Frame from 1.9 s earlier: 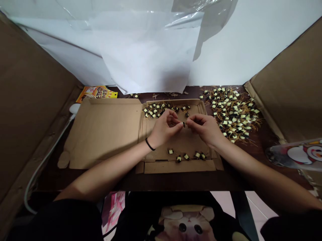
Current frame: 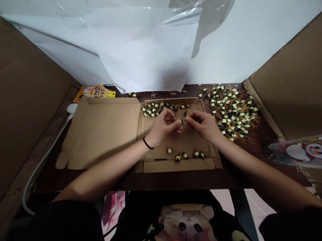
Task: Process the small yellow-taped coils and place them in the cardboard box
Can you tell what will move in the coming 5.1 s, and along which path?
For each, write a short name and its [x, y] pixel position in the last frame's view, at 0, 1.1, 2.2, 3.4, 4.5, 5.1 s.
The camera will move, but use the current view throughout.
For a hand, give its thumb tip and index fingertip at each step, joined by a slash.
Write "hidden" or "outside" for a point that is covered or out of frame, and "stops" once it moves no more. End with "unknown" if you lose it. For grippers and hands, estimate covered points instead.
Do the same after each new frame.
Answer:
right hand: [185, 119]/[186, 123] [183, 122]/[186, 126] [186, 120]/[187, 124] [187, 125]/[180, 123] [184, 121]/[183, 119] [186, 119]/[187, 124]

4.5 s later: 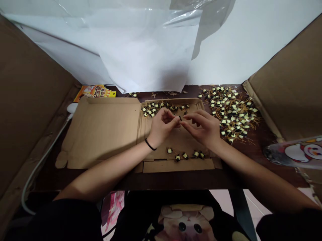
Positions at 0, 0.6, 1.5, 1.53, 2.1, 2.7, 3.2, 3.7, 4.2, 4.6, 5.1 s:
small yellow-taped coil with copper leads: [180, 119] [181, 121] [184, 124] [184, 124] [185, 131] [183, 132] [185, 125] [185, 118] [182, 121] stops
left hand: [182, 118]/[171, 118] [183, 119]/[169, 117] [186, 123]/[171, 119] [186, 123]/[171, 119] [187, 131]/[174, 123] [187, 136]/[179, 128] [187, 126]/[177, 118] [182, 120]/[177, 109] [183, 121]/[178, 115] [184, 121]/[182, 118] [182, 119]/[181, 116]
right hand: [183, 121]/[183, 120] [185, 120]/[186, 124] [186, 119]/[188, 122] [187, 119]/[188, 122] [185, 126]/[186, 129] [186, 130]/[186, 135] [187, 116]/[184, 118] [187, 116]/[187, 116] [184, 120]/[186, 120] [186, 118]/[186, 120] [187, 116]/[188, 120]

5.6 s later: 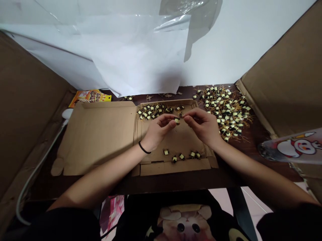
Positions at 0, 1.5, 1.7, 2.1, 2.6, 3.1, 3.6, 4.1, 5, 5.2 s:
left hand: [178, 122]/[176, 118] [178, 122]/[177, 121] [181, 125]/[179, 123] [182, 126]/[179, 123] [178, 122]/[176, 120] [179, 123]/[176, 122] [179, 125]/[177, 125] stops
right hand: [183, 117]/[183, 120] [179, 123]/[181, 124] [181, 120]/[183, 124] [181, 120]/[182, 124] [180, 118]/[182, 124] [180, 122]/[181, 126] [181, 124]/[181, 128] [180, 121]/[181, 126] [182, 124]/[184, 128] [181, 125]/[183, 129]

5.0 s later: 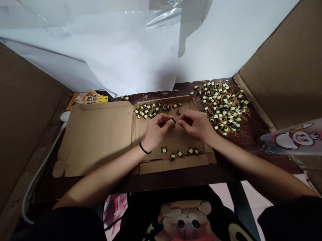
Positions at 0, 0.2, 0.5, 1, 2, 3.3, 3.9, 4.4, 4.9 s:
small yellow-taped coil with copper leads: [174, 121] [175, 122] [176, 122] [176, 122] [173, 123] [174, 129] stops
left hand: [175, 121]/[174, 120] [175, 123]/[175, 122] [176, 123]/[176, 122] [177, 122]/[175, 122] [174, 121]/[172, 119] [175, 121]/[176, 124] [176, 121]/[175, 125] [176, 122]/[174, 125] [177, 121]/[172, 128]
right hand: [179, 122]/[181, 126] [178, 123]/[180, 127] [179, 120]/[180, 124] [179, 120]/[181, 124] [179, 127]/[181, 131] [176, 120]/[177, 121] [181, 117]/[176, 119] [176, 122]/[177, 126] [178, 126]/[180, 129]

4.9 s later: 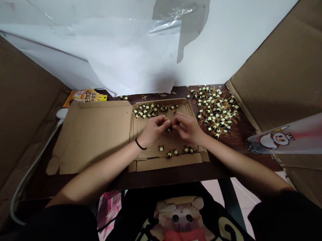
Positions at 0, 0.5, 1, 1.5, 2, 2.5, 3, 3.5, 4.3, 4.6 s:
small yellow-taped coil with copper leads: [170, 129] [167, 130] [168, 128] [168, 129] [166, 125] [170, 122] [168, 122] [170, 123] stops
left hand: [174, 121]/[170, 128] [170, 121]/[168, 127] [173, 120]/[169, 125] [172, 121]/[167, 126] [166, 116]/[165, 120] [172, 124]/[166, 113] [171, 121]/[164, 108] [172, 122]/[167, 111] [175, 126]/[167, 114] [174, 125]/[167, 113]
right hand: [175, 126]/[177, 129] [173, 127]/[175, 130] [173, 125]/[176, 128] [172, 127]/[176, 129] [172, 125]/[175, 127] [173, 120]/[175, 122] [173, 120]/[176, 123] [174, 118]/[171, 119] [172, 120]/[174, 125] [173, 124]/[171, 124]

